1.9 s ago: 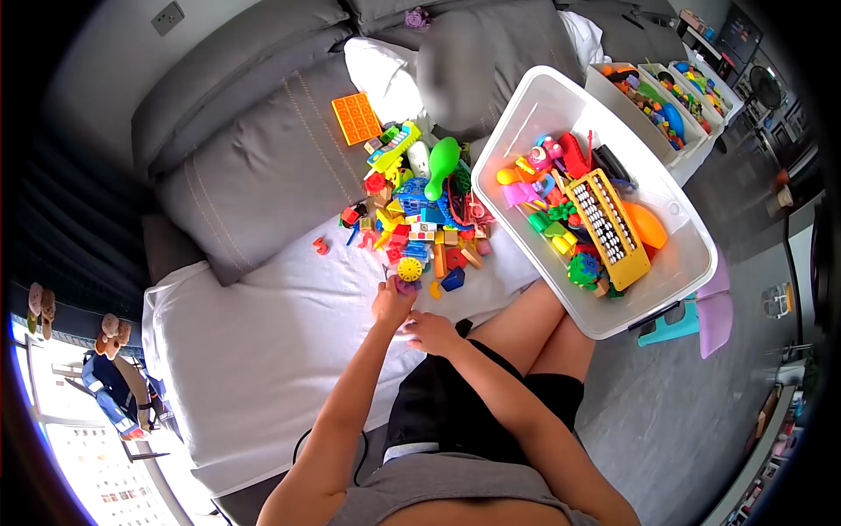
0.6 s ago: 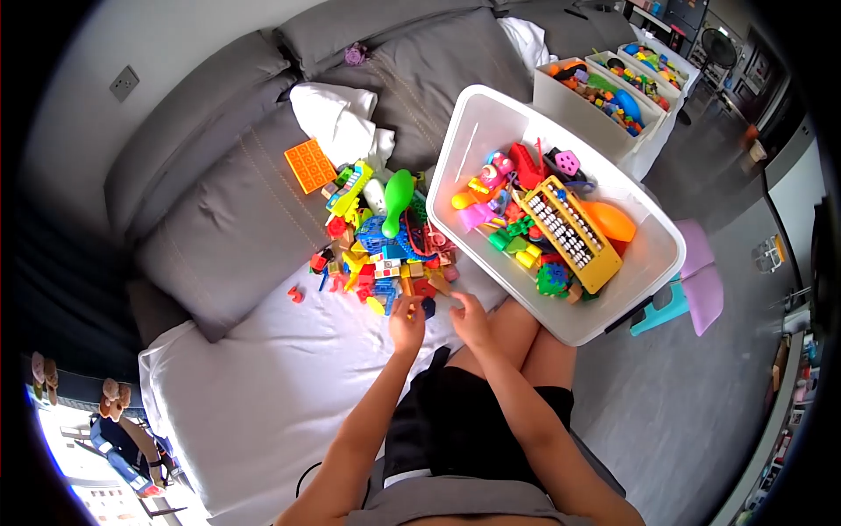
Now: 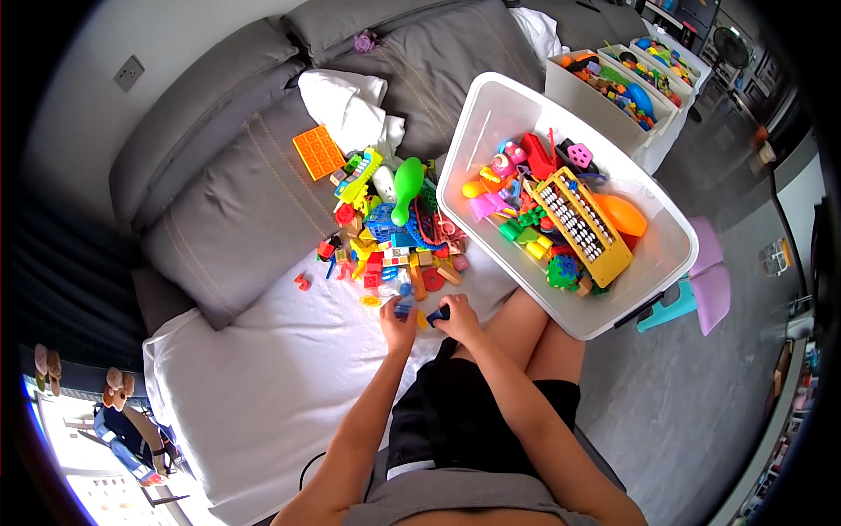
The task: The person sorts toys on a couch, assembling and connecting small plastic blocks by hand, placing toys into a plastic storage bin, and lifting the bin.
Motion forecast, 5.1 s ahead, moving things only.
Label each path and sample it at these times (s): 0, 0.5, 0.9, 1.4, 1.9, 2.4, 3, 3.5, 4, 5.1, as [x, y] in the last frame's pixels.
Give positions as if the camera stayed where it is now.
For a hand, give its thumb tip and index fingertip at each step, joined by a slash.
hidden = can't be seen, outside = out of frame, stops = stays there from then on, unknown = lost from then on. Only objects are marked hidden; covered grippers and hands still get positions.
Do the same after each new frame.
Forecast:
Rubik's cube: [396, 258] [396, 258] [396, 258] [396, 258] [396, 258] [396, 258] [396, 258] [396, 258] [408, 268] [595, 196]
dark blue block: [439, 314] [546, 188] hidden hidden hidden hidden hidden hidden hidden hidden
light blue block: [403, 305] [519, 175] hidden hidden hidden hidden hidden hidden hidden hidden
orange flat stick: [418, 283] [418, 283] [418, 283] [418, 283] [426, 294] [440, 299] [507, 238] [604, 202] [604, 202] hidden
red square block: hidden hidden hidden hidden hidden hidden hidden hidden [433, 303] [593, 250]
left hand: [412, 309]/[397, 296] [505, 193]/[481, 177] [387, 292]/[383, 286] [329, 244]/[316, 249] [370, 269]/[365, 266] [399, 311]/[387, 296] [461, 223]/[466, 228] [427, 297]/[428, 288] [411, 283]/[405, 263] [549, 211]/[537, 203]
right hand: [435, 322]/[441, 302] [535, 227]/[564, 213] [436, 299]/[434, 290] [435, 301]/[433, 299] [434, 299]/[438, 290] [434, 301]/[441, 292] [517, 250]/[512, 245] [449, 305]/[456, 292] [427, 310]/[437, 288] [600, 248]/[590, 239]

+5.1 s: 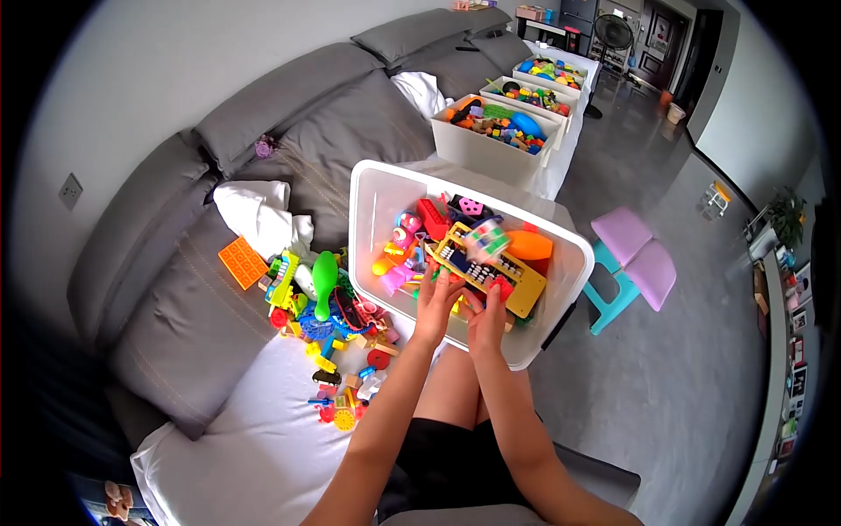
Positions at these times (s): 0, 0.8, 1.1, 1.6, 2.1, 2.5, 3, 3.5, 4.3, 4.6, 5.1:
Rubik's cube: [486, 241] [543, 231] stops
crumpled white tissue: [372, 384] [371, 389] [380, 372] [361, 448] stops
small black toy car: [326, 377] [326, 377] [326, 377] [326, 377] [326, 377] [326, 377] [326, 377] [326, 377] [326, 377] [332, 373] [350, 369]
red square block: [501, 288] [506, 331] stops
left hand: [438, 272]/[433, 266] [358, 392]/[355, 372] [346, 377]/[337, 370] [323, 389]/[315, 384] [357, 324]/[348, 318] [360, 350]/[357, 339] [354, 404]/[342, 389] [325, 375]/[330, 374] [331, 388]/[320, 376] [344, 383]/[321, 367] [354, 375]/[344, 368]
right hand: [498, 287]/[492, 280] [377, 399]/[369, 386] [386, 367]/[383, 371] [369, 394]/[376, 386] [391, 329]/[394, 329] [395, 348]/[396, 333] [377, 390]/[370, 378] [399, 357]/[395, 356] [376, 386]/[369, 369] [374, 395]/[365, 385] [382, 392]/[385, 383]

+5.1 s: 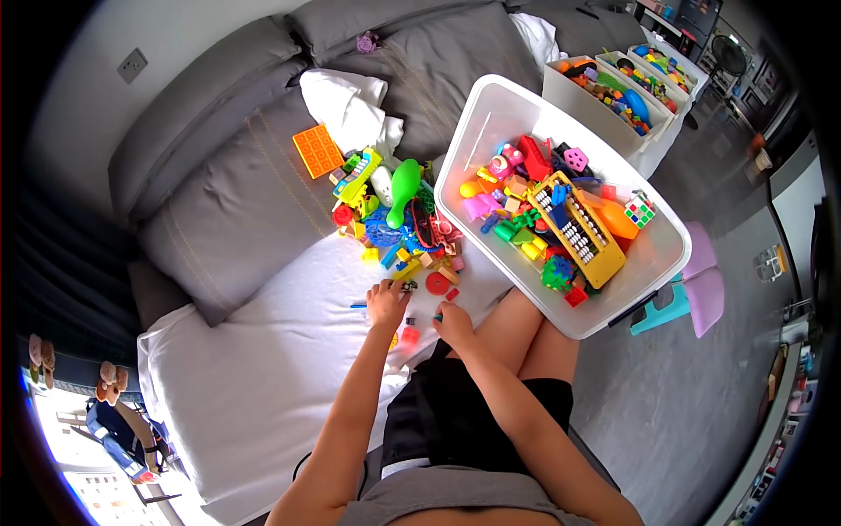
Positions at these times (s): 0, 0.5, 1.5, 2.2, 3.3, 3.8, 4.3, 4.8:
yellow round gear: [393, 341] [393, 341] [393, 341] [380, 330] [545, 141] stops
small black toy car: [406, 287] [379, 286] [541, 159] [541, 159] hidden hidden hidden hidden
left hand: [408, 294]/[400, 283] [385, 282]/[390, 289] [400, 370]/[398, 369] [396, 339]/[371, 324] [486, 191]/[473, 190] [359, 316]/[349, 292] [398, 308]/[394, 302] [358, 299]/[361, 302]
right hand: [432, 320]/[438, 311] [436, 301]/[443, 297] [427, 314]/[425, 305] [408, 326]/[415, 322] [542, 212]/[546, 206] [417, 301]/[415, 278] [402, 299]/[397, 271] [422, 304]/[420, 299]

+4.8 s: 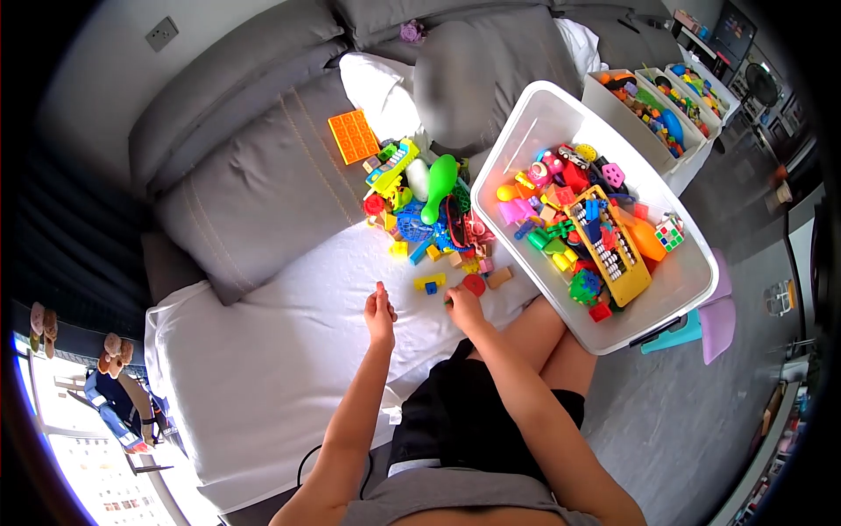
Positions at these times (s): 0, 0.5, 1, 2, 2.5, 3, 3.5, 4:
green bowling pin: [439, 185] [439, 185] [439, 185] [439, 185] [439, 185] [439, 185] [434, 197] [388, 248]
red disc: [473, 284] [473, 284] [473, 284] [463, 281] [543, 226] [621, 184] [621, 184] hidden
yellow and blue block piece: [430, 283] [430, 283] [430, 283] [427, 289] [478, 222] [625, 172] stops
red and black toy car: [455, 222] [455, 222] [455, 222] [455, 222] [455, 222] [455, 222] [455, 227] [468, 265]
left hand: [384, 292]/[387, 296] [537, 190]/[548, 188] [428, 290]/[427, 276] [433, 292]/[421, 296] [487, 228]/[489, 228] [448, 217]/[439, 197] [430, 235]/[420, 210] [406, 283]/[398, 279]
right hand: [448, 304]/[446, 299] [574, 226]/[597, 207] [481, 295]/[489, 276] [470, 295]/[474, 283] [552, 237]/[546, 234] [482, 284]/[483, 273] [450, 252]/[466, 227] [466, 275]/[464, 274]

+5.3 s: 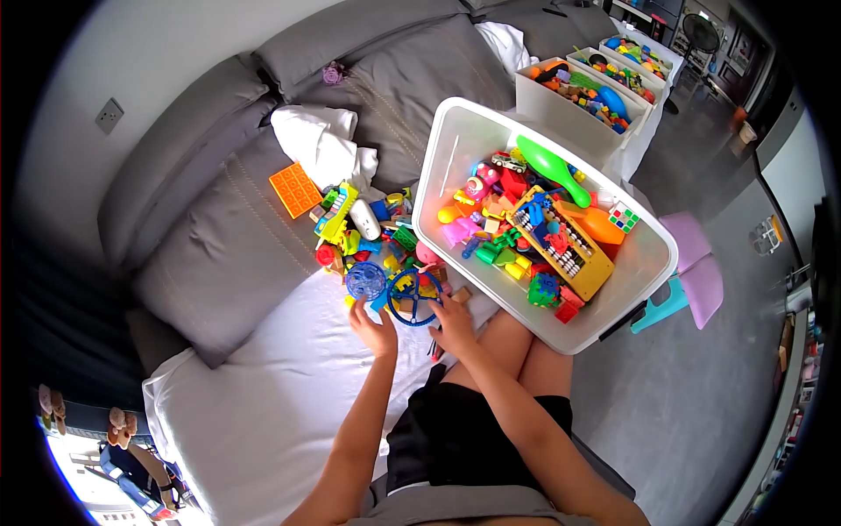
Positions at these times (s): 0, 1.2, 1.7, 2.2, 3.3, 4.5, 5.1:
large white storage bin: [543, 225] [543, 225] [543, 225] [543, 225] [545, 224] [546, 176] [546, 176]
blue spoked wheel: [414, 297] [594, 239] [588, 218] stops
blue cage ball: [367, 281] [545, 191] [502, 141] stops
red and black toy car: [436, 347] hidden [440, 340] [446, 320] [509, 180] hidden hidden
left hand: [381, 311]/[364, 297] [487, 243]/[477, 238] [404, 327]/[396, 312] [412, 319]/[402, 314] [408, 299]/[406, 291] [431, 249]/[432, 243] [419, 198]/[414, 194]
right hand: [431, 327]/[432, 306] [557, 279]/[560, 271] [440, 332]/[447, 313] [441, 336]/[440, 314] [493, 292]/[489, 285] [478, 213]/[479, 205] [431, 231]/[438, 223]

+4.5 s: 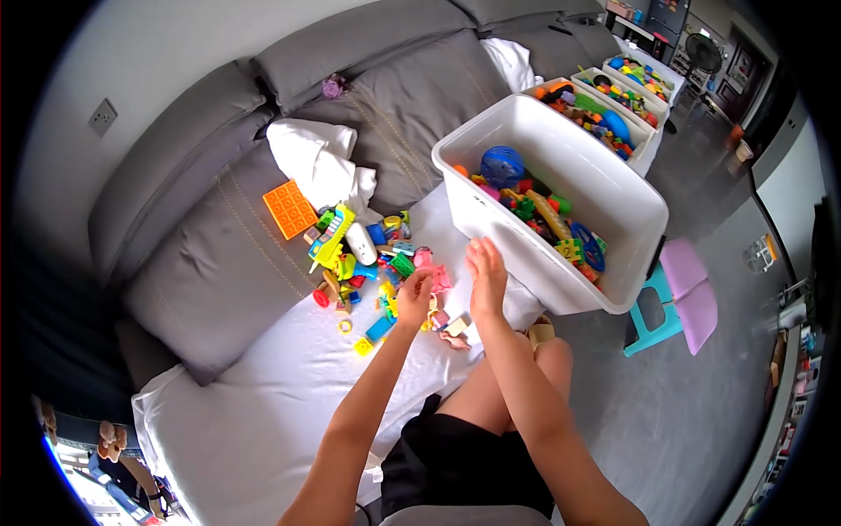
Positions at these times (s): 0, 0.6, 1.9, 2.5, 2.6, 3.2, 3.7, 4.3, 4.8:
large white storage bin: [549, 208] [549, 208] [549, 208] [549, 208] [549, 208] [549, 208] [549, 208] [549, 208] [531, 223]
orange square building plate: [290, 209] [290, 209] [340, 255] [355, 278] [362, 295] [328, 332] stops
white toy bottle: [360, 242] [360, 242] [379, 260] [382, 272] [385, 282] [382, 319] stops
long red building plate: hidden hidden hidden [371, 250] [371, 250] [369, 275] [385, 284] [567, 202] [578, 227]
pink pig toy: [432, 271] [426, 272] [443, 368] stops
left hand: [430, 279]/[431, 273] [417, 222]/[412, 218] [374, 287]/[356, 268] [370, 263]/[355, 243] [371, 278]/[359, 257] [372, 272]/[365, 259] [339, 292]/[330, 285] [512, 189]/[497, 162] [495, 309]/[507, 300]
right hand: [481, 248]/[482, 238] [429, 258]/[436, 249] [381, 248]/[390, 238] [376, 273]/[384, 255] [378, 279]/[383, 263] [366, 291]/[374, 265] [383, 285]/[395, 278] [555, 255]/[572, 243] [502, 330]/[514, 307]

